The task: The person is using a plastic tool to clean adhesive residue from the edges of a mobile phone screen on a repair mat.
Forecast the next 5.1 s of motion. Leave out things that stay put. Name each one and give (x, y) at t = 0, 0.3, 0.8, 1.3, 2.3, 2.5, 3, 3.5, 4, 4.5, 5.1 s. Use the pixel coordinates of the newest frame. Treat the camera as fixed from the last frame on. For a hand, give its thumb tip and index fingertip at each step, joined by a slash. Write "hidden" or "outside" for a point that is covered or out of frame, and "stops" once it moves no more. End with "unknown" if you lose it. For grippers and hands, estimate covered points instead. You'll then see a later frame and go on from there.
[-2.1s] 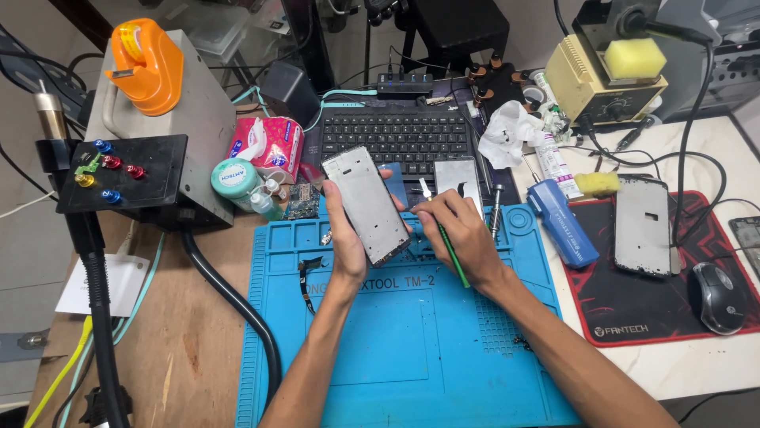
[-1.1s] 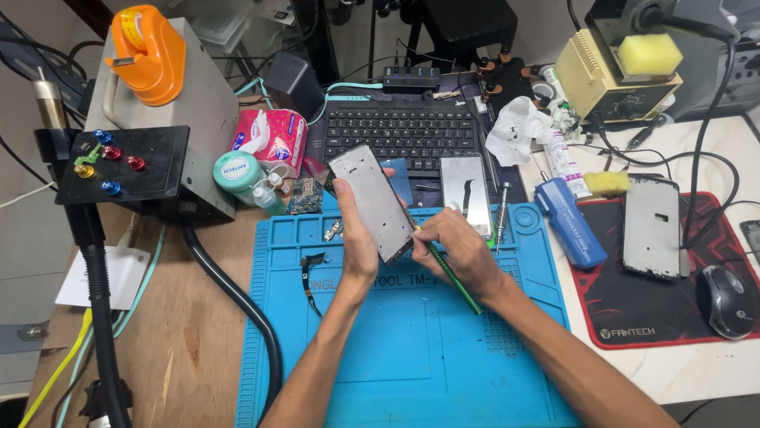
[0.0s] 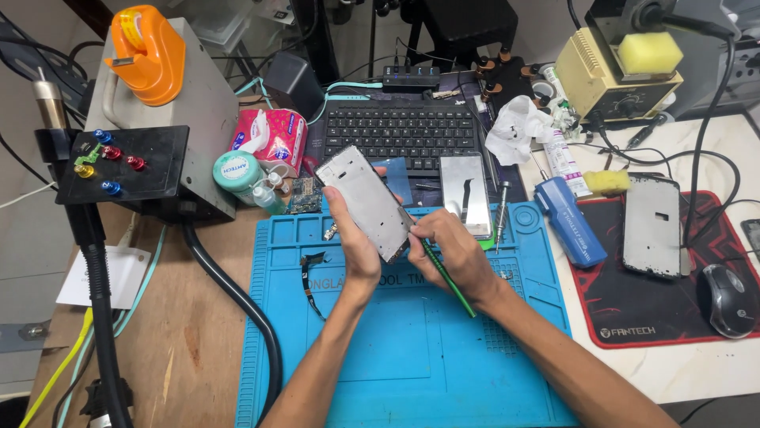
silver phone screen frame with black edges: (365, 202) (370, 204) (364, 203) (376, 208) (383, 213) (382, 213) (382, 215) (381, 215) (375, 208) stops
left hand: (323, 192)/(388, 167) (334, 195)/(394, 173) (334, 198)/(386, 171) (349, 205)/(394, 178) (357, 211)/(406, 184) (355, 211)/(406, 184) (357, 213)/(403, 184) (356, 204)/(390, 169) (347, 195)/(381, 158) (349, 198)/(383, 155) (354, 193)/(381, 156)
right hand: (406, 234)/(412, 233) (407, 231)/(412, 231) (405, 233)/(411, 234) (407, 230)/(414, 231) (415, 225)/(417, 228) (415, 225)/(417, 224) (413, 227)/(416, 224) (415, 225)/(417, 224) (412, 224)/(415, 218) (419, 223)/(422, 220) (411, 226)/(418, 222)

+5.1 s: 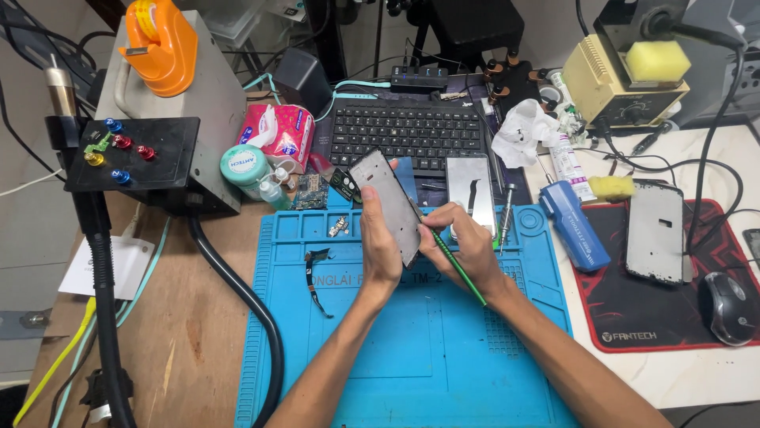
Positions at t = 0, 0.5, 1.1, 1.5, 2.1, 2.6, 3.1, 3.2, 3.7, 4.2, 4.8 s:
green-handled scraping tool: (451, 256) (449, 253) (453, 259) (453, 257) (451, 257) (448, 254) (448, 255) (447, 255) (447, 255) (467, 240) (454, 255)
left hand: (366, 189)/(392, 154) (414, 206)/(418, 209) (411, 189)/(414, 191) (408, 191)/(408, 184) (415, 190)/(414, 185) (417, 189)/(417, 184) (418, 190)/(415, 183) (418, 190)/(416, 184) (419, 185)/(418, 181) (420, 199)/(426, 197) (409, 188)/(409, 184)
right hand: (419, 225)/(426, 222) (421, 223)/(423, 224) (418, 227)/(427, 228) (420, 228)/(424, 227) (420, 229)/(423, 225) (419, 224)/(420, 222) (418, 225)/(420, 223) (419, 223)/(421, 222) (418, 225)/(420, 227) (445, 204)/(441, 203) (422, 225)/(425, 220)

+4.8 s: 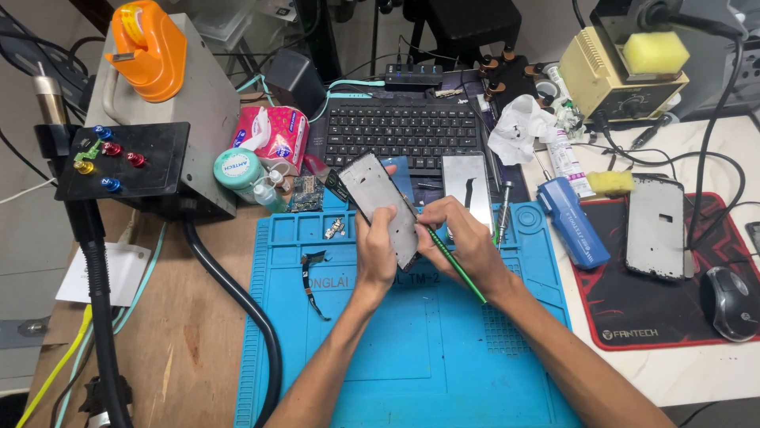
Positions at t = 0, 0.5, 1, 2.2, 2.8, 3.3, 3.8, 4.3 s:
left hand: (401, 189)/(402, 184) (408, 203)/(415, 198) (405, 196)/(408, 190) (402, 197)/(411, 196) (403, 207)/(412, 211) (408, 205)/(416, 200) (406, 195)/(410, 191) (411, 199)/(412, 194)

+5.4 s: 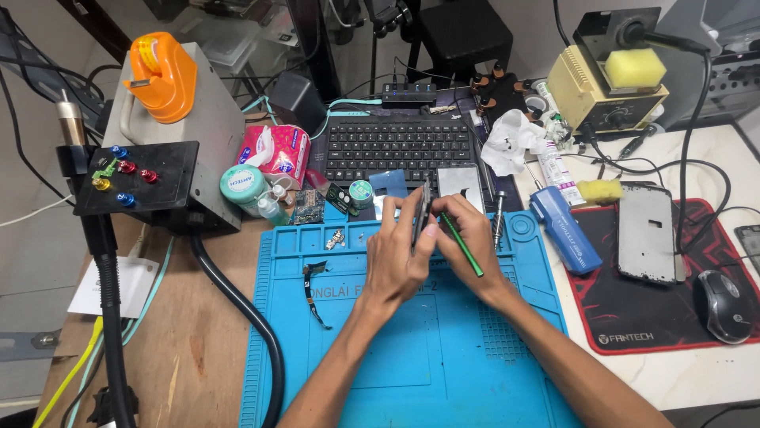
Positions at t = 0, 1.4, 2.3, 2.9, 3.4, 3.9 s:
silver phone screen frame with black edges: (420, 216) (388, 220) (378, 217) (401, 209) (372, 213) (352, 212)
green-handled scraping tool: (458, 240) (458, 247) (453, 261) (443, 259) (444, 263) (446, 288)
left hand: (434, 230)/(424, 194) (364, 199)/(406, 177) (356, 195)/(393, 173) (404, 212)/(409, 175) (361, 201)/(377, 174) (352, 184)/(369, 174)
right hand: (427, 215)/(425, 216) (430, 213)/(427, 229) (422, 231)/(423, 228) (413, 224)/(411, 227) (409, 229)/(415, 237) (394, 261)/(396, 259)

